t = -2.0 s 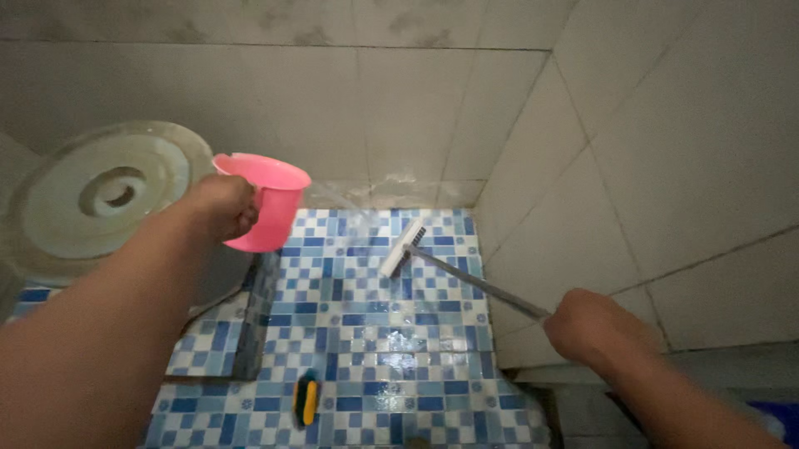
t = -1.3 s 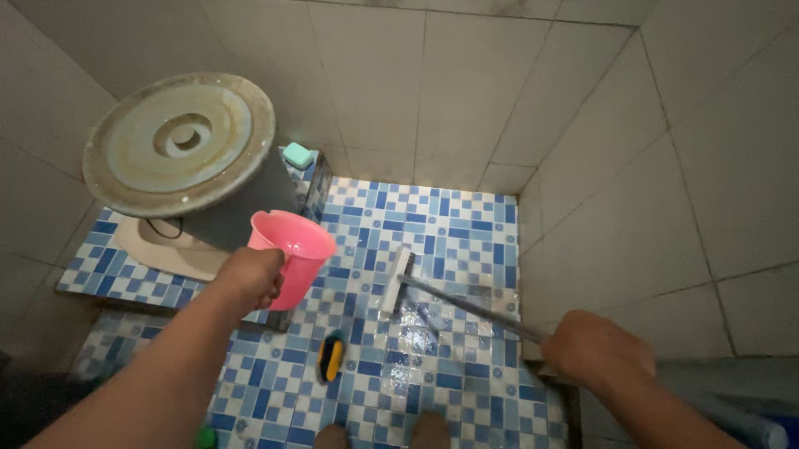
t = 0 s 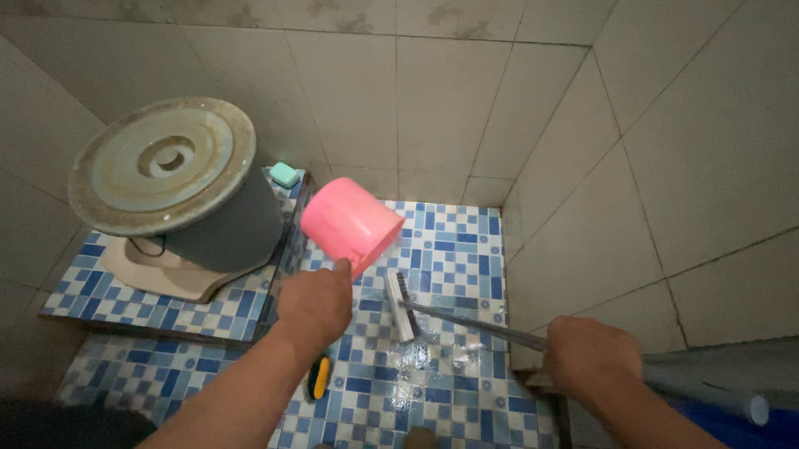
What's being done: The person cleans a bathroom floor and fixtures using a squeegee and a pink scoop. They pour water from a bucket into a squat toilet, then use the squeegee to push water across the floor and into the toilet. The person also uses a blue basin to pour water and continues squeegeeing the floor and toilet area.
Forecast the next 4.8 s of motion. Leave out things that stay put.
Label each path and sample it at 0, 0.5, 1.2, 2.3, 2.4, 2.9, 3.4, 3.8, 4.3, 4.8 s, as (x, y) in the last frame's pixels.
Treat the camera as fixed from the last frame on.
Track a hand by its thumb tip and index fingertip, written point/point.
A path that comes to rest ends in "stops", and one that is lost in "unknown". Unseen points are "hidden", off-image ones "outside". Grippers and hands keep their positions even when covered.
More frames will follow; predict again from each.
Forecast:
pink plastic scoop: (351, 226) (303, 231) outside outside outside outside outside outside outside outside
long-handled squeegee brush: (518, 337) (494, 324) (286, 341) outside outside outside outside outside outside outside
left hand: (336, 290)/(338, 272) (313, 301)/(301, 277) outside outside outside outside outside outside outside outside
right hand: (563, 359)/(568, 358) (530, 342)/(537, 348) (313, 334)/(315, 326) outside outside outside outside outside outside outside

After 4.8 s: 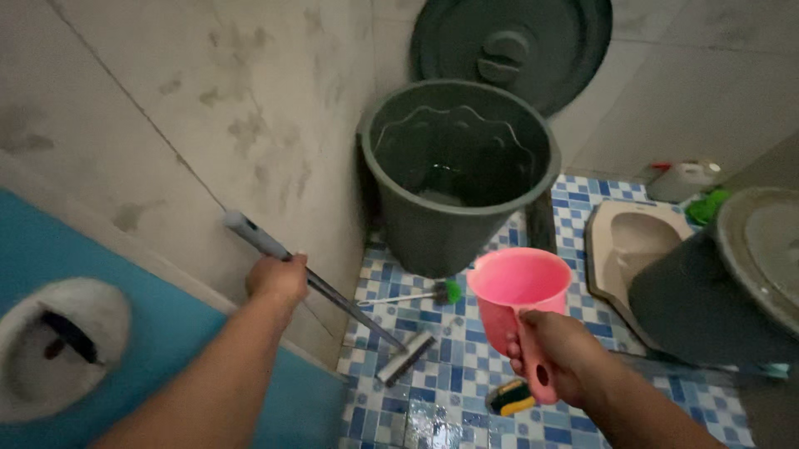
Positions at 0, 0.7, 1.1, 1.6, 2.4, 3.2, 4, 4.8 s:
pink plastic scoop: (519, 297) (501, 313) (508, 323) (539, 336) outside outside outside outside
grey bucket with lid: (730, 281) (730, 281) (730, 281) (730, 281) (730, 281) outside outside outside
left hand: (302, 250)/(295, 269) (296, 242)/(284, 267) (290, 240)/(264, 254) (386, 270)/(327, 252) (669, 327)/(623, 311) (678, 295)/(666, 303) (721, 395)/(719, 406) outside
right hand: (526, 313)/(514, 329) (513, 340)/(502, 364) (521, 349)/(510, 373) (543, 365)/(532, 391) outside outside outside outside

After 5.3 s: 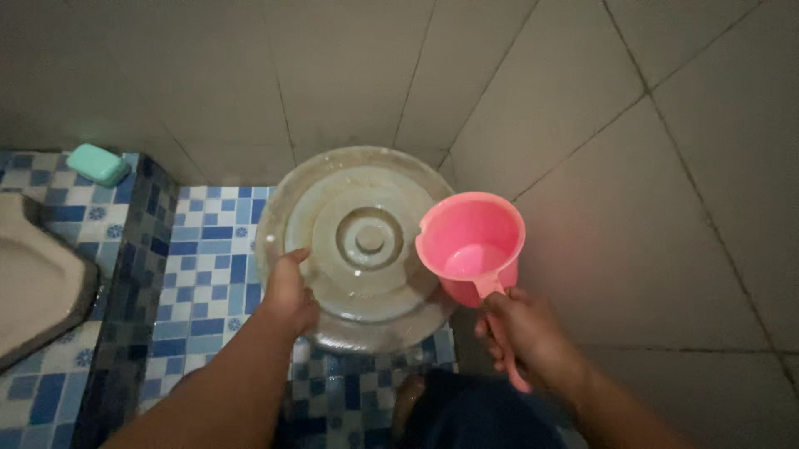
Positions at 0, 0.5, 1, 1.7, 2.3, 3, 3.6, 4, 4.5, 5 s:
pink plastic scoop: (472, 248) (504, 279) (523, 307) (529, 321) (547, 267) (401, 217) (424, 216) stops
grey bucket with lid: (365, 248) (394, 235) stops
left hand: (309, 247)/(319, 259) (325, 265)/(328, 272) (248, 251)/(261, 249) (251, 265)/(267, 267) (333, 319)/(340, 318) (272, 293)/(281, 293) (344, 278)/(322, 258) (610, 381)/(506, 259) outside unknown
right hand: (486, 303)/(484, 310) (498, 331)/(489, 335) (494, 349)/(484, 356) (511, 340)/(496, 358) (507, 328)/(506, 318) (428, 298)/(427, 267) (445, 314)/(467, 279) (565, 448)/(608, 363) outside unknown

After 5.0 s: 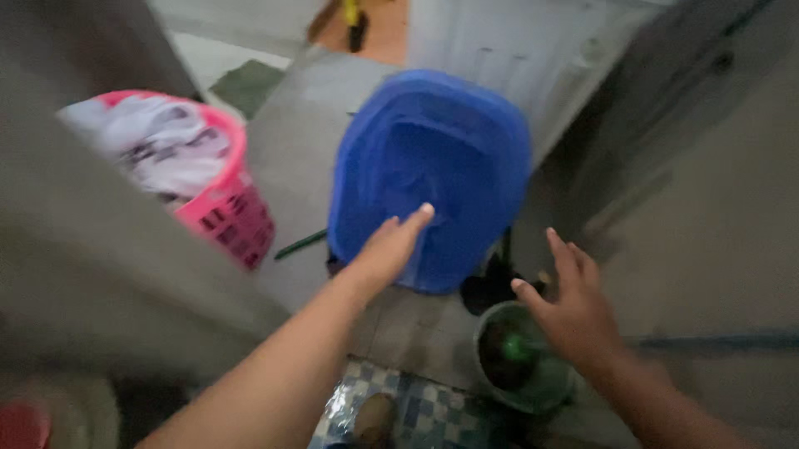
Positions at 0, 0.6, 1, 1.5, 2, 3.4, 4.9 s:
pink plastic scoop: (20, 428) (20, 428) (20, 428) (20, 428) (20, 428) (20, 428) outside
blue plastic basin: (429, 181) (389, 201) (371, 215) (396, 278) (387, 414) (139, 394) (36, 347)
left hand: (427, 207)/(403, 222) (409, 80)/(403, 114) (381, 120)/(378, 132) (404, 177)/(404, 188) (261, 331)/(310, 363) outside outside
right hand: (518, 283)/(556, 231) (531, 258)/(569, 197) (500, 272)/(535, 208) (431, 271)/(451, 241) (373, 416)/(398, 403) outside/(28, 419) (26, 340)/outside

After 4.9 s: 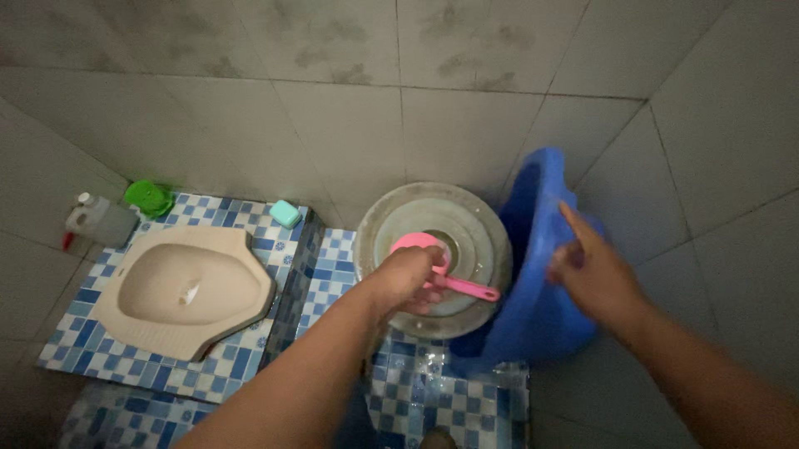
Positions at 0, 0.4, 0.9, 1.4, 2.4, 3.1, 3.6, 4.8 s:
pink plastic scoop: (427, 262) (422, 286) (410, 292) (410, 261) (415, 267) stops
grey bucket with lid: (433, 258) (433, 258) (433, 258) (433, 258) (411, 263) (381, 278) stops
blue plastic basin: (539, 268) (527, 280) (526, 275) (528, 242) (534, 255) (505, 258) stops
left hand: (440, 254)/(447, 271) (432, 241)/(432, 249) (402, 251)/(388, 246) (445, 308)/(428, 265) (376, 294)/(366, 284) (396, 316)/(397, 295) (245, 409)/(238, 397) outside
right hand: (551, 270)/(557, 213) (518, 282)/(530, 243) (565, 280)/(610, 230) (557, 260)/(607, 215) (571, 243)/(601, 221) (488, 288)/(510, 229) (324, 387)/(300, 317) outside

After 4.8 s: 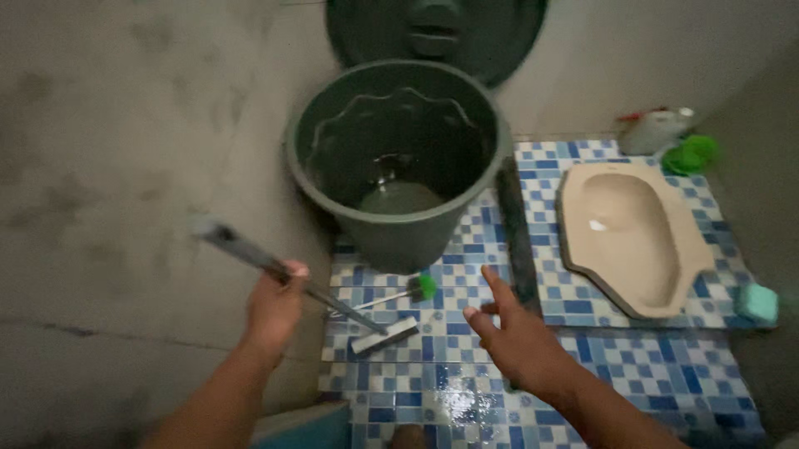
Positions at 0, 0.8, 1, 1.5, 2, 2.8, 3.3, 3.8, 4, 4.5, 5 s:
long-handled squeegee brush: (305, 287) (768, 312) outside outside (686, 206) (645, 191) (622, 272) (623, 207) (624, 191) (636, 218) (613, 207)
left hand: (302, 269)/(298, 270) outside/(798, 313) outside (782, 297)/(784, 283) (663, 252)/(658, 246) (627, 242)/(634, 237) (599, 324)/(614, 320) (591, 250)/(607, 249) (589, 235)/(605, 236) (616, 277)/(616, 269) (584, 264)/(596, 263)
right hand: (469, 310)/(489, 269) outside outside outside (727, 269)/(700, 259) (690, 262)/(674, 267) (682, 380)/(671, 371) (642, 271)/(628, 266) (632, 259)/(626, 260) (665, 289)/(640, 282) (631, 277)/(623, 266)

